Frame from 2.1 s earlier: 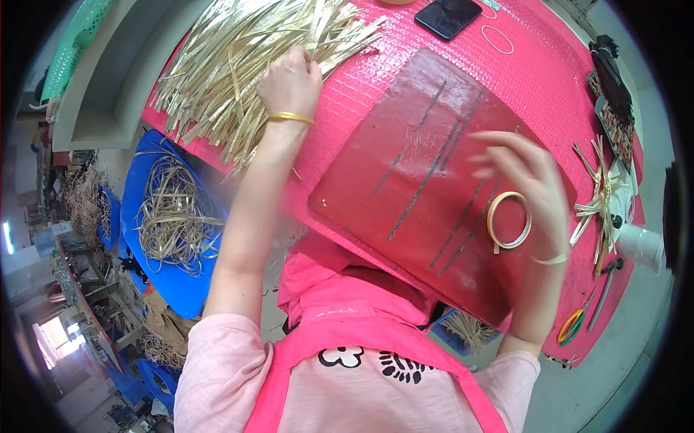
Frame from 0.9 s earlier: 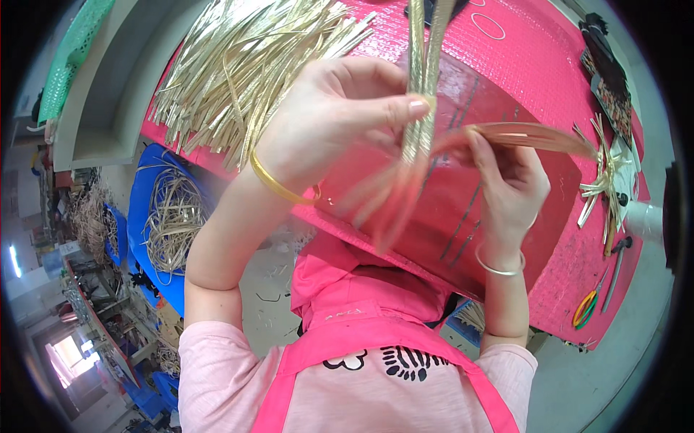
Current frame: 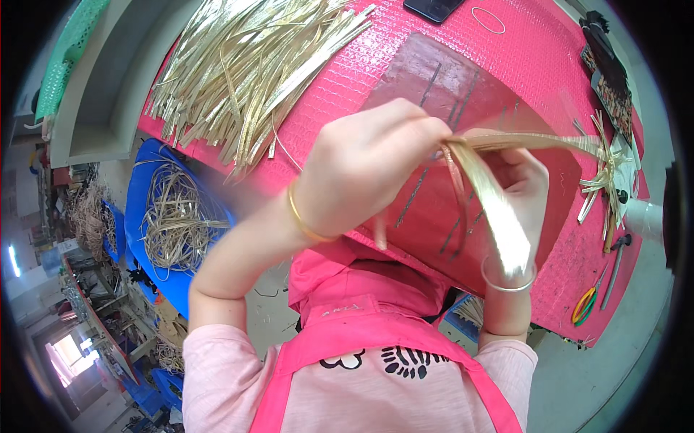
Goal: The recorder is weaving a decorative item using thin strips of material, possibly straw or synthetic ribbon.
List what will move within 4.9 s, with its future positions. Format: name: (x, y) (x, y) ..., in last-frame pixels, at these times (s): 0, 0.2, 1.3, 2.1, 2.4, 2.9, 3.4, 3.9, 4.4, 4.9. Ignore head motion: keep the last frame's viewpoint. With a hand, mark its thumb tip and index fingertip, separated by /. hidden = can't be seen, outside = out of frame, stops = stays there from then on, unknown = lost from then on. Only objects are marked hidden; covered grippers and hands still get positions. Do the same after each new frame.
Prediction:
woven gold strip piece: (455, 145) (456, 123) (438, 99) (451, 118) (455, 120) (447, 127) (439, 108) (445, 99) (458, 117) (446, 116)
left hand: (430, 142)/(432, 118) (420, 124)/(431, 108) (437, 103)/(414, 102) (441, 132)/(431, 121) (441, 122)/(430, 126) (410, 127)/(418, 111) (413, 121)/(410, 97) (431, 93)/(431, 91) (451, 144)/(450, 141) (438, 142)/(436, 140)
right hand: (461, 154)/(460, 137) (474, 128)/(454, 112) (451, 114)/(452, 99) (462, 136)/(458, 118) (451, 132)/(446, 121) (454, 136)/(442, 123) (442, 124)/(437, 110) (455, 113)/(445, 106) (476, 107)/(454, 108) (459, 126)/(447, 128)

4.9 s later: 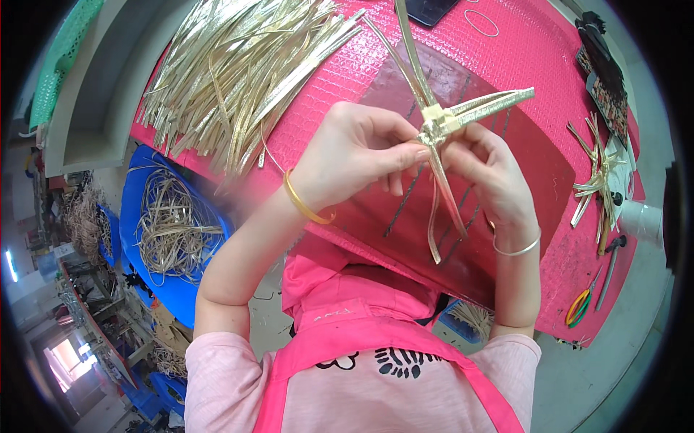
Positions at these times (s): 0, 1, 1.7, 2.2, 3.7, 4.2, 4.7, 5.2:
woven gold strip piece: (435, 127) (425, 127) (420, 114) (430, 125) (424, 123) (431, 114) (435, 104) (427, 108)
left hand: (425, 155)/(425, 152) (401, 143)/(401, 132) (415, 120)/(423, 131) (427, 140)/(426, 148) (391, 144)/(396, 135) (406, 137)/(408, 131) (428, 121)/(426, 121) (430, 136)/(440, 140)
right hand: (448, 137)/(436, 138) (435, 153)/(422, 152) (434, 138)/(438, 124) (441, 138)/(433, 131) (434, 157)/(424, 158) (428, 146)/(434, 137) (438, 136)/(433, 121) (444, 133)/(438, 125)

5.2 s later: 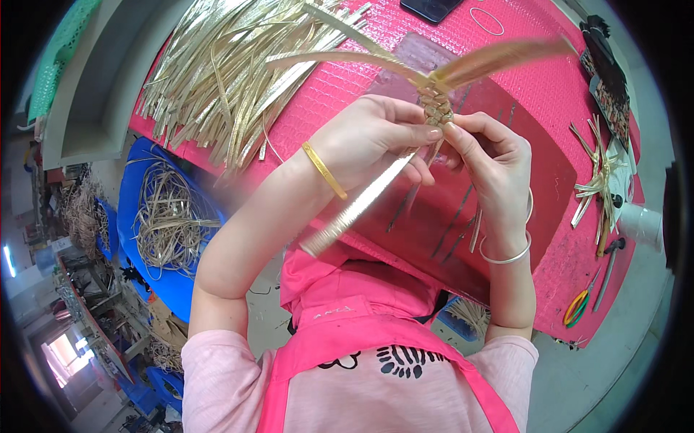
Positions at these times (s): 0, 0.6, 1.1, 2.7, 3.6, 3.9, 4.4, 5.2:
woven gold strip piece: (436, 103) (453, 124) (433, 123) (453, 127) (465, 138) (472, 177) (463, 158) (417, 134)
roll of yellowish tape: (528, 207) (528, 207) (528, 207) (542, 255) (500, 223) (505, 223) (501, 218) (540, 230)
left hand: (438, 131)/(447, 135) (438, 152)/(435, 156) (423, 148)/(427, 156) (441, 158)/(445, 160) (447, 170)/(463, 148) (443, 189)/(448, 149) (448, 182)/(446, 169) (384, 130)/(382, 116)
right hand: (452, 128)/(446, 120) (462, 102)/(448, 100) (445, 145)/(443, 151) (489, 242)/(485, 250) (453, 183)/(448, 170) (452, 190)/(463, 166) (449, 179)/(462, 173) (564, 237)/(540, 202)

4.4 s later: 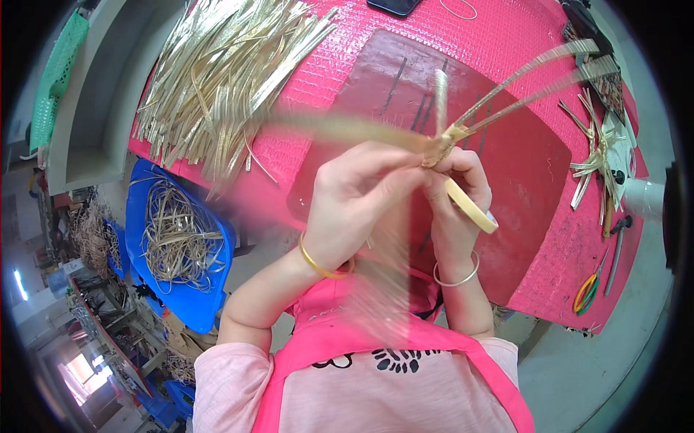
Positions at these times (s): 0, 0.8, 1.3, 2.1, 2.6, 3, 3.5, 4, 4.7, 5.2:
woven gold strip piece: (438, 148) (392, 129) (392, 130) (396, 157) (392, 162) (433, 183) (410, 182) (387, 150) (402, 138) (484, 120)
roll of yellowish tape: (471, 206) (522, 214) (464, 177) (445, 201) (437, 189) (439, 215) (442, 212) (442, 207) (442, 198) (502, 200)
left hand: (414, 174)/(413, 161) (357, 130)/(355, 116) (361, 178)/(369, 173) (371, 175)/(385, 173) (369, 186)/(382, 179) (389, 171)/(413, 134) (386, 201)/(382, 169) (374, 177)/(391, 166) (384, 177)/(392, 159) (467, 161)/(471, 154)
right hand: (418, 171)/(434, 163) (554, 220)/(525, 184) (396, 155)/(411, 147) (398, 184)/(401, 200) (381, 187)/(391, 197) (412, 195)/(415, 170) (404, 179)/(405, 169) (395, 180)/(400, 176) (413, 169)/(414, 177) (495, 209)/(509, 173)

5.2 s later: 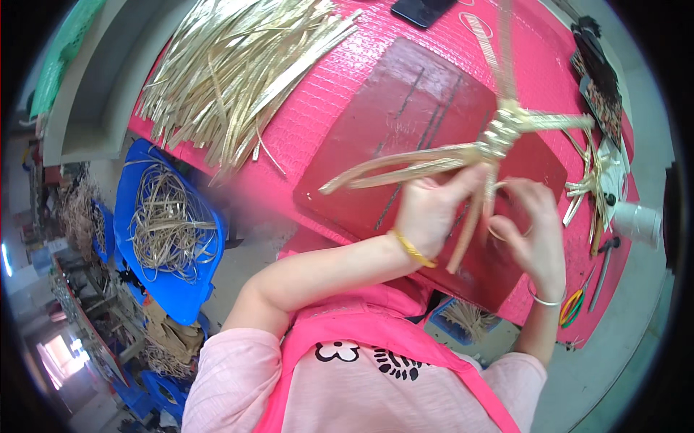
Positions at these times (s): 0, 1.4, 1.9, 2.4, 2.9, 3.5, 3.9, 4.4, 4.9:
woven gold strip piece: (499, 134) (590, 155) stops
woven gold strip piece: hidden (398, 96) (417, 124) (427, 114) (424, 99) (418, 97) (430, 110) (428, 115) (429, 120)
left hand: (479, 170)/(483, 165) (388, 97)/(398, 87) (412, 119)/(408, 117) (414, 134)/(420, 119) (408, 113)/(402, 101) (414, 94)/(405, 117) (422, 121)/(417, 130) (421, 132)/(421, 128) (416, 132)/(407, 118)
right hand: (497, 219)/(512, 186) (425, 103)/(422, 92) (439, 138)/(433, 126) (440, 118)/(423, 110) (432, 107)/(423, 109) (423, 122)/(417, 115) (437, 128)/(429, 118) (449, 114)/(435, 109) (427, 134)/(422, 119)

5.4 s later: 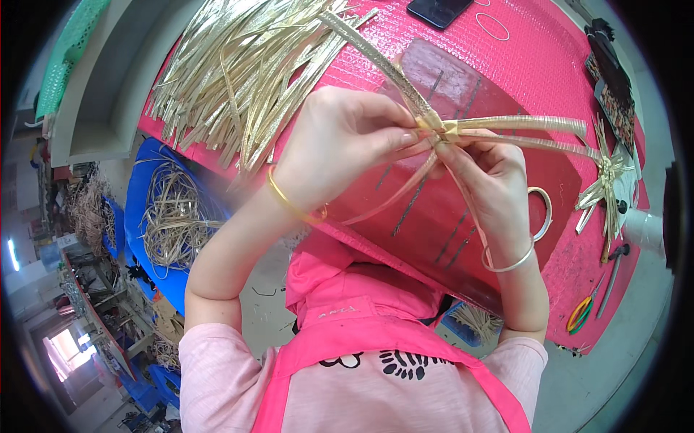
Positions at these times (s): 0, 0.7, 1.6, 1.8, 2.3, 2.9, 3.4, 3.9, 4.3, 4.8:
woven gold strip piece: (439, 132) (448, 103) (453, 125) (449, 131) (460, 138) (451, 113) (452, 124) (461, 136) (457, 138) (447, 132)
left hand: (410, 138)/(410, 132) (436, 107)/(434, 123) (428, 126)/(430, 112) (433, 136)/(434, 134) (426, 140)/(435, 122) (443, 121)/(446, 130) (448, 133)/(442, 140) (440, 169)/(440, 164) (432, 145)/(431, 133) (412, 144)/(412, 137)
right hand: (444, 147)/(436, 139) (454, 121)/(461, 114) (448, 138)/(441, 131) (447, 137)/(443, 119) (463, 151)/(446, 131) (458, 137)/(465, 124) (463, 147)/(452, 137) (474, 133)/(459, 152) (453, 150)/(445, 147) (441, 157)/(442, 142)

